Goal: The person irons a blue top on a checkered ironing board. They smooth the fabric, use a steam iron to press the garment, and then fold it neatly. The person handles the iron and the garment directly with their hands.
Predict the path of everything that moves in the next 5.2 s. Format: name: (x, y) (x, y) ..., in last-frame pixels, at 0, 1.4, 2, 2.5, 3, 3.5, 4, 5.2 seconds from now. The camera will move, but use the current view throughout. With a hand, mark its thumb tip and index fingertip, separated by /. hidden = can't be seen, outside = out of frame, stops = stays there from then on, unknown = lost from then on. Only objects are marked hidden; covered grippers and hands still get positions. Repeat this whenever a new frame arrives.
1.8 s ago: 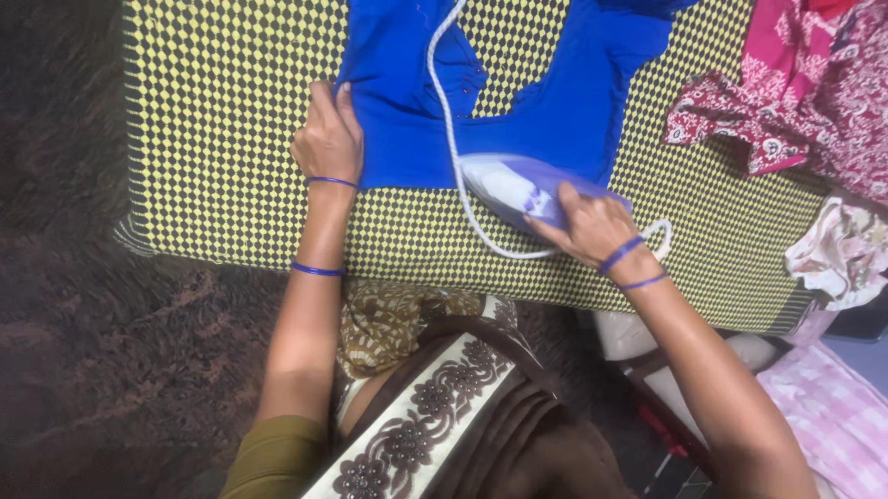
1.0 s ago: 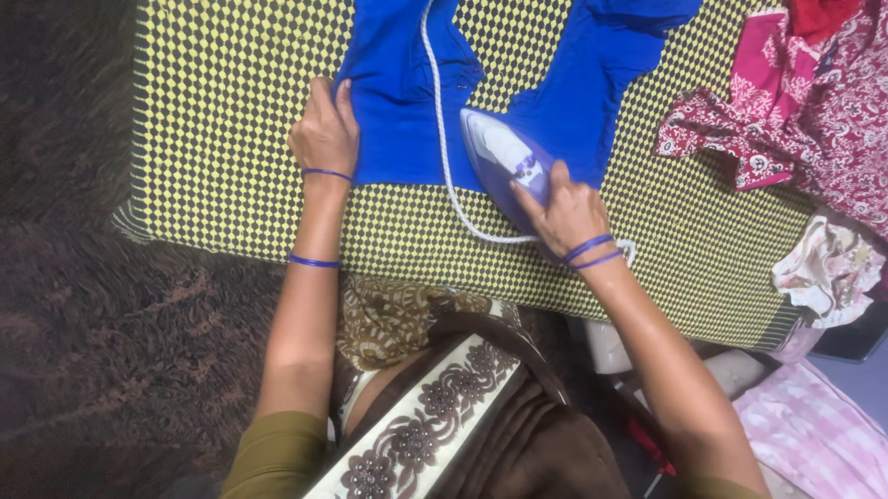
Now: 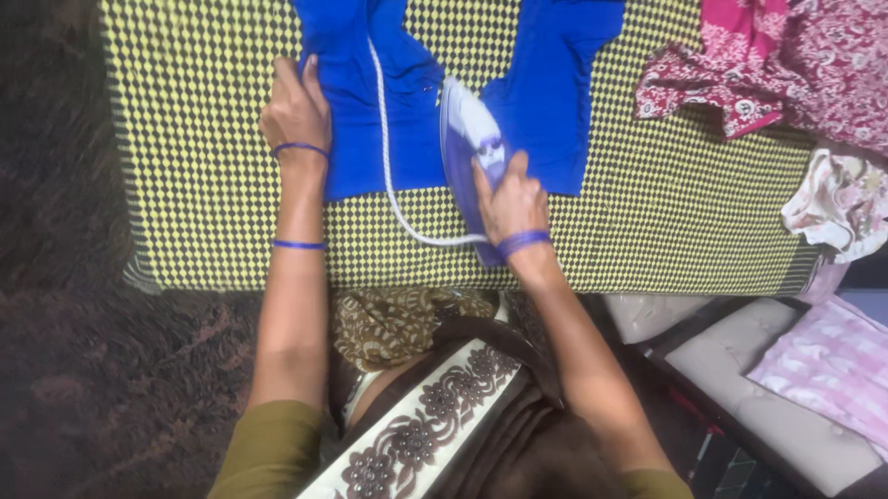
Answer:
purple and white steam iron: (476, 164) (553, 175) (598, 145) (627, 95) (620, 126) (620, 136) (623, 118) (606, 166)
blue top: (451, 132) (451, 132) (451, 132) (472, 131) (527, 123) stops
left hand: (311, 59)/(294, 71) (572, 199)/(554, 194) (627, 167)/(582, 151) (655, 94)/(612, 95) (637, 126)/(596, 124) (638, 136)/(595, 135) (650, 117)/(611, 115) (636, 165)/(597, 164)
right hand: (478, 159)/(516, 164) (581, 173)/(564, 188) (637, 2)/(629, 18) outside (650, 142)/(656, 139) (595, 179)/(598, 173) (614, 180)/(618, 171) (642, 152)/(633, 150)

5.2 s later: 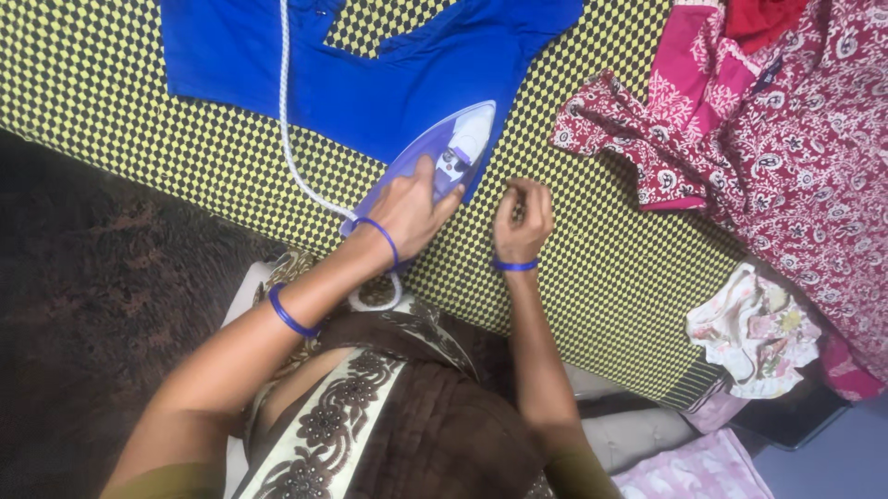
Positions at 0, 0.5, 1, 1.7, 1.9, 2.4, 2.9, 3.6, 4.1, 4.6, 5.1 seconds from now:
purple and white steam iron: (430, 177) (485, 45) (424, 123) (450, 94) (444, 99) (440, 99) (435, 70) (435, 63) (435, 67) outside outside
blue top: (350, 86) (360, 71) (365, 79) (372, 75) (363, 75) (365, 81) (357, 87) (361, 81) (352, 85) stops
left hand: (460, 188)/(427, 173) (517, 46)/(473, 16) (456, 128)/(421, 121) (486, 100)/(449, 98) (481, 108)/(445, 107) (477, 107)/(442, 107) (480, 70)/(445, 69) (485, 66)/(451, 68) (483, 67)/(449, 71) outside outside
right hand: (519, 189)/(512, 183) outside (566, 3)/outside outside outside outside outside outside outside outside outside

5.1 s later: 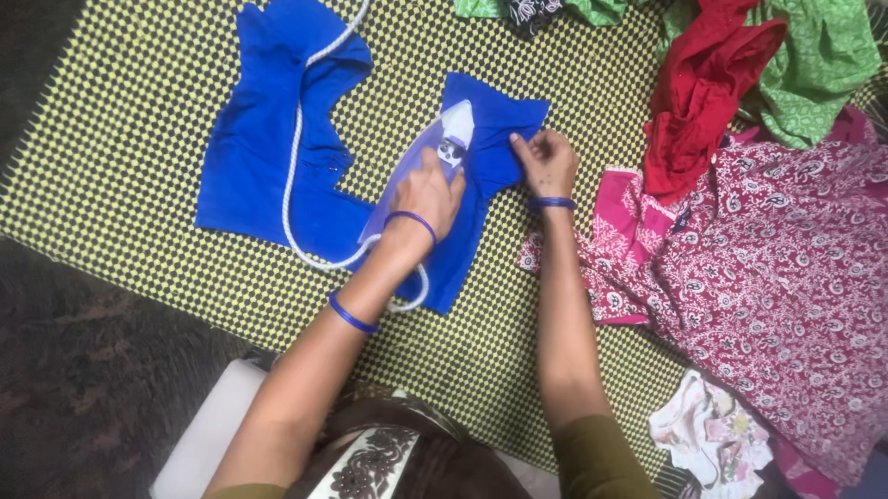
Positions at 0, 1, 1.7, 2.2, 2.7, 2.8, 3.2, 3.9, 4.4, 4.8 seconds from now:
purple and white steam iron: (427, 172) (462, 148) (507, 132) (541, 124) (541, 140) (543, 151) (525, 136) (521, 116) (529, 185) (502, 130)
blue top: (354, 225) (336, 227) stops
left hand: (460, 167)/(430, 158) (499, 145)/(469, 130) (544, 125)/(516, 105) (579, 115)/(551, 96) (570, 137)/(548, 148) (509, 101)/(490, 97) (463, 94)/(452, 78) (454, 92)/(441, 87) (449, 90)/(440, 94) (449, 91)/(438, 96)
right hand: (517, 135)/(530, 146) (511, 181)/(545, 128) (511, 202)/(570, 152) (518, 203)/(581, 183) (586, 142)/(584, 138) (560, 141)/(583, 125) (540, 141)/(554, 91) (525, 101)/(557, 69) (532, 186)/(552, 143) (508, 126)/(536, 86)

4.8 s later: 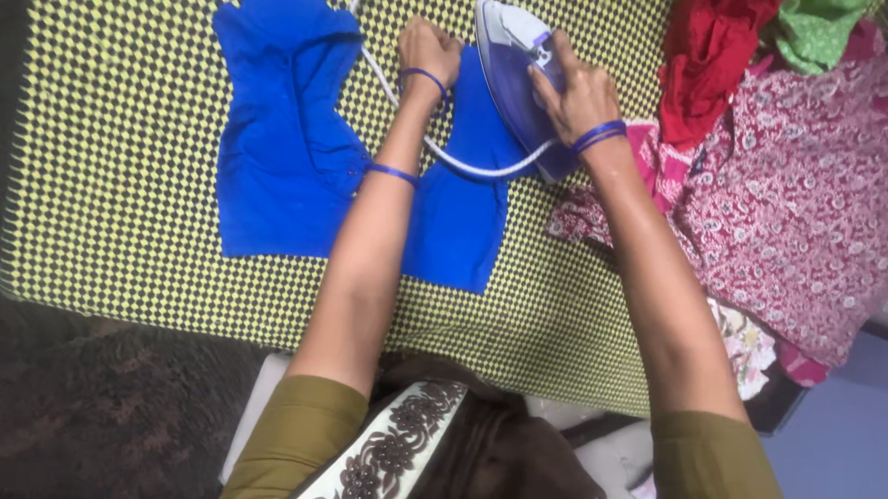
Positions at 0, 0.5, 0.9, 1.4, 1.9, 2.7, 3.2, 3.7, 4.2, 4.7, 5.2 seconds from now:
purple and white steam iron: (527, 83) (546, 128) (536, 86) (545, 95) (546, 87) (491, 91) (443, 93) (391, 235) (406, 153) (390, 210) (427, 88)
left hand: (456, 42)/(445, 51) (453, 44)/(441, 55) (455, 64)/(453, 51) (487, 223)/(491, 187) (500, 235)/(510, 194) (472, 260)/(478, 226) (162, 188)/(131, 181) (161, 169)/(155, 171) (147, 173)/(146, 176) (146, 172)/(136, 173) (150, 175)/(125, 168)
right hand: (534, 78)/(562, 28) (553, 127)/(573, 81) (541, 71)/(566, 29) (555, 77)/(578, 42) (552, 49)/(570, 43) unknown

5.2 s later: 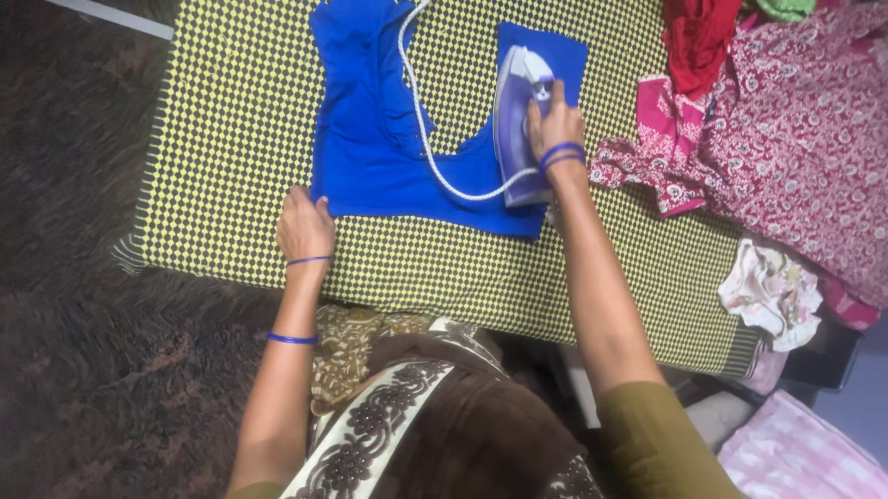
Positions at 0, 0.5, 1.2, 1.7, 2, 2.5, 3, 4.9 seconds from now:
purple and white steam iron: (527, 125) (528, 147) (520, 70) (536, 190) (509, 195) (206, 104) (108, 50) hidden
left hand: (324, 199)/(305, 195) (327, 194)/(308, 190) (361, 198)/(326, 168) (440, 216)/(434, 207) (510, 243)/(498, 225) (218, 144)/(190, 143) (121, 84)/(116, 70) unknown
right hand: (534, 101)/(561, 79) (533, 126)/(555, 103) (529, 37)/(549, 23) (549, 182)/(549, 192) (509, 247)/(499, 232) (377, 253)/(387, 234) (501, 277)/(520, 264) (503, 239)/(522, 228)

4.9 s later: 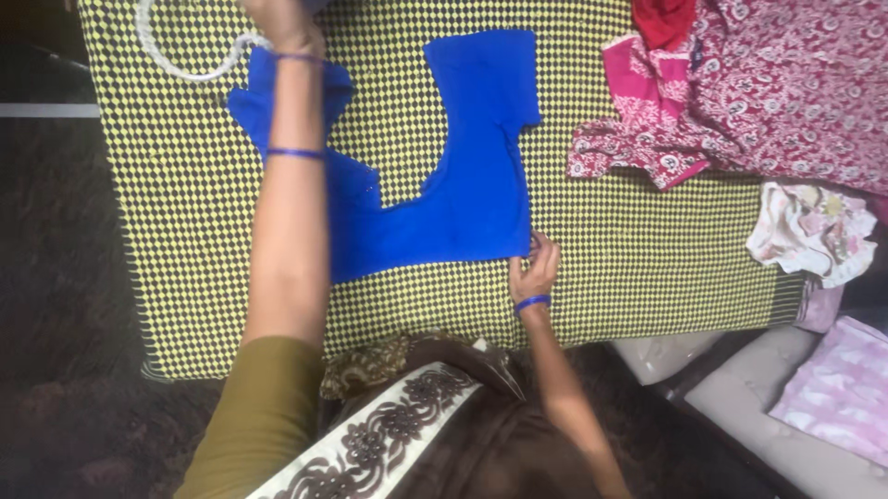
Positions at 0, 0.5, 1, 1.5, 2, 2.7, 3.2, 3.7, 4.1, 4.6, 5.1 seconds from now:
right hand: (519, 247)/(536, 231) (522, 247)/(538, 231) (527, 247)/(528, 227) (542, 235)/(542, 217) (521, 129)/(524, 107) (544, 72)/(545, 60) (541, 73)/(542, 64) (542, 141)/(545, 80) (538, 128)/(542, 116) (544, 157)/(547, 118) (547, 189)/(547, 116)

